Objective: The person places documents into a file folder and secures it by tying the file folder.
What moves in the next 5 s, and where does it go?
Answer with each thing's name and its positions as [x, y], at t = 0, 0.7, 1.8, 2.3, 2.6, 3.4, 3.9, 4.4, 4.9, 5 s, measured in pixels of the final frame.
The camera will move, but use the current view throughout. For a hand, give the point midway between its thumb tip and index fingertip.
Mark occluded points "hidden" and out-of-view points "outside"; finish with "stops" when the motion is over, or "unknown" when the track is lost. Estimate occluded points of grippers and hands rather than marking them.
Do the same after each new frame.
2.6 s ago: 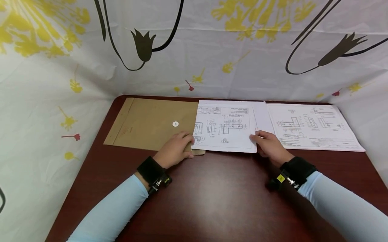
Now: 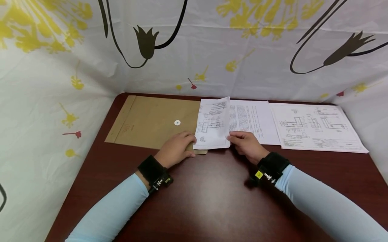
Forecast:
technical drawing sheets: [209, 124] [205, 124] [204, 124] [203, 125] [202, 125] [202, 125] [199, 125] [194, 135] [193, 139] [194, 139]
right hand: [229, 136] [218, 136] [215, 137] [214, 136] [212, 137] [211, 137] [206, 139] [197, 138] [196, 141] [196, 141]

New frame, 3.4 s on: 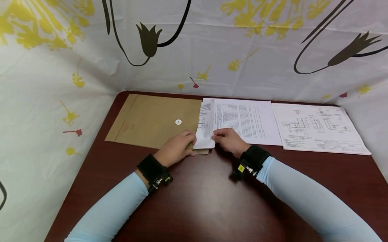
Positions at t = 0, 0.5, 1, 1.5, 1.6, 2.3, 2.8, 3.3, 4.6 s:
technical drawing sheets: [204, 124] [201, 124] [196, 134] [195, 138] [196, 138] hidden hidden hidden hidden
technical drawing sheets: [318, 128] [318, 128] [318, 128] [318, 128] [318, 128] [318, 128] [318, 128] [320, 128] [322, 140]
right hand: [213, 137] [208, 138] [198, 137] [197, 141] [198, 141] [204, 139] [282, 131] [308, 141] [309, 156]

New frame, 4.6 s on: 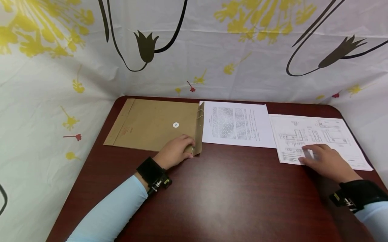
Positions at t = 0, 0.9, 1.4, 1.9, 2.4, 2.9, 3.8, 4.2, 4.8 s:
technical drawing sheets: [315, 139] [314, 142] [317, 143] [317, 144] [319, 145] [320, 145] [302, 137] [279, 134] [253, 133]
left hand: [196, 152] [198, 153] [198, 153] [197, 153] [198, 153] [198, 152] [204, 151] [221, 150] [233, 148]
right hand: [304, 155] [307, 124] [309, 125] [311, 125] [315, 123] [322, 120] [304, 112] [283, 109] [265, 110]

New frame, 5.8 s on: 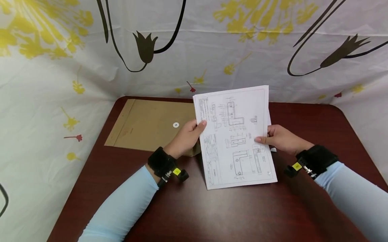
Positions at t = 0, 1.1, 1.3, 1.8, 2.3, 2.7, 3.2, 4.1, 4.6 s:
technical drawing sheets: [235, 137] [247, 111] [245, 112] [231, 127] [230, 136] [236, 128] [243, 129] stops
left hand: [211, 121] [213, 138] [209, 135] [192, 125] [191, 123] [191, 128] [197, 147] [193, 153] [195, 155]
right hand: [256, 139] [261, 129] [260, 134] [280, 126] [267, 137] [272, 134] [276, 133] [276, 130] [276, 129]

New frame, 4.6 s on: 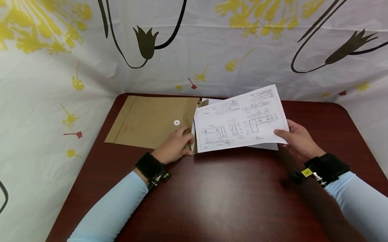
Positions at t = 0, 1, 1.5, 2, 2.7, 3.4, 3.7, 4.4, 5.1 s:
technical drawing sheets: [241, 122] [237, 118] [229, 122] [226, 127] [216, 127] [210, 127] [210, 127] [205, 125] [202, 125]
right hand: [277, 124] [270, 121] [259, 125] [263, 137] [248, 139] [236, 140] [237, 141] [222, 138] [212, 138]

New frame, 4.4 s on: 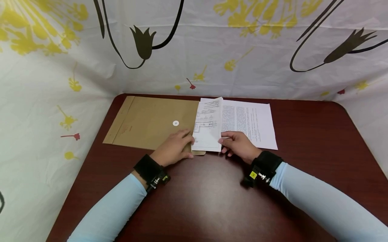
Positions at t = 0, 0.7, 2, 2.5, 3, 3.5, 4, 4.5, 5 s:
technical drawing sheets: [204, 125] [201, 125] [198, 125] [196, 126] [194, 126] [194, 126] [195, 127] [195, 127] hidden
printed text document: [238, 123] [238, 123] [238, 123] [238, 123] [238, 123] [238, 123] [235, 121] [248, 125] [254, 129]
right hand: [221, 138] [212, 138] [203, 141] [199, 140] [198, 138] [197, 138] [225, 132] [249, 136] [257, 140]

